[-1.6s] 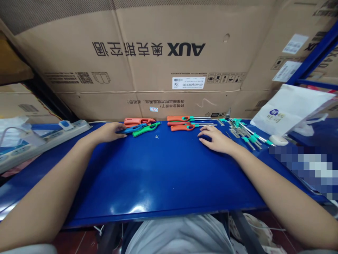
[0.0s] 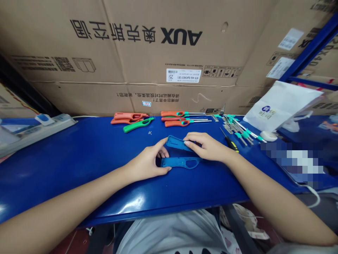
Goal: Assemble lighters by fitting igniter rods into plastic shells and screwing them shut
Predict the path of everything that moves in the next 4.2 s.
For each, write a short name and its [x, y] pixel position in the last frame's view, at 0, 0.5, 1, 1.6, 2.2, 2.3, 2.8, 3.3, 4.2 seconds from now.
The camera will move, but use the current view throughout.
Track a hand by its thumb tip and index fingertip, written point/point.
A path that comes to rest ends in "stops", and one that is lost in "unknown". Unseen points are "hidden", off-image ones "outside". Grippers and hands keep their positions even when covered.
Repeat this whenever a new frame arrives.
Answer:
blue plastic lighter shell half: [180, 145] [176, 154] [178, 153] [176, 152] [176, 152] [175, 152] [177, 148] stops
blue plastic lighter shell half: [180, 163] [180, 174] [179, 167] [178, 165] [179, 165] [180, 165] [179, 161] stops
metal igniter rod with teal collar: hidden hidden hidden hidden hidden hidden [236, 126] [239, 116] [182, 140]
left hand: [170, 168]/[174, 143] [170, 161]/[173, 150] [170, 165]/[176, 160] [167, 161]/[172, 158] [167, 162]/[170, 157] [167, 161]/[171, 157] [172, 171]/[185, 160] [171, 166]/[182, 157] [167, 147]/[161, 136]
right hand: [184, 145]/[182, 147] [182, 171]/[184, 167] [190, 159]/[188, 159] [189, 158]/[186, 159] [184, 156]/[185, 156] [188, 146]/[187, 146] [234, 132]/[235, 132] [236, 120]/[237, 119] [186, 143]/[190, 145]

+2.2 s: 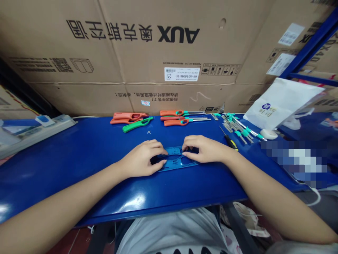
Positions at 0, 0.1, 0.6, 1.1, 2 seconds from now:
metal igniter rod with teal collar: hidden hidden [236, 124] [238, 114] [180, 139]
left hand: [165, 161]/[169, 157] [165, 160]/[170, 156] [170, 170]/[184, 159] [169, 165]/[180, 156] [165, 146]/[159, 135]
right hand: [183, 155]/[183, 155] [187, 145]/[186, 145] [234, 130]/[234, 131] [235, 119]/[236, 117] [185, 142]/[189, 144]

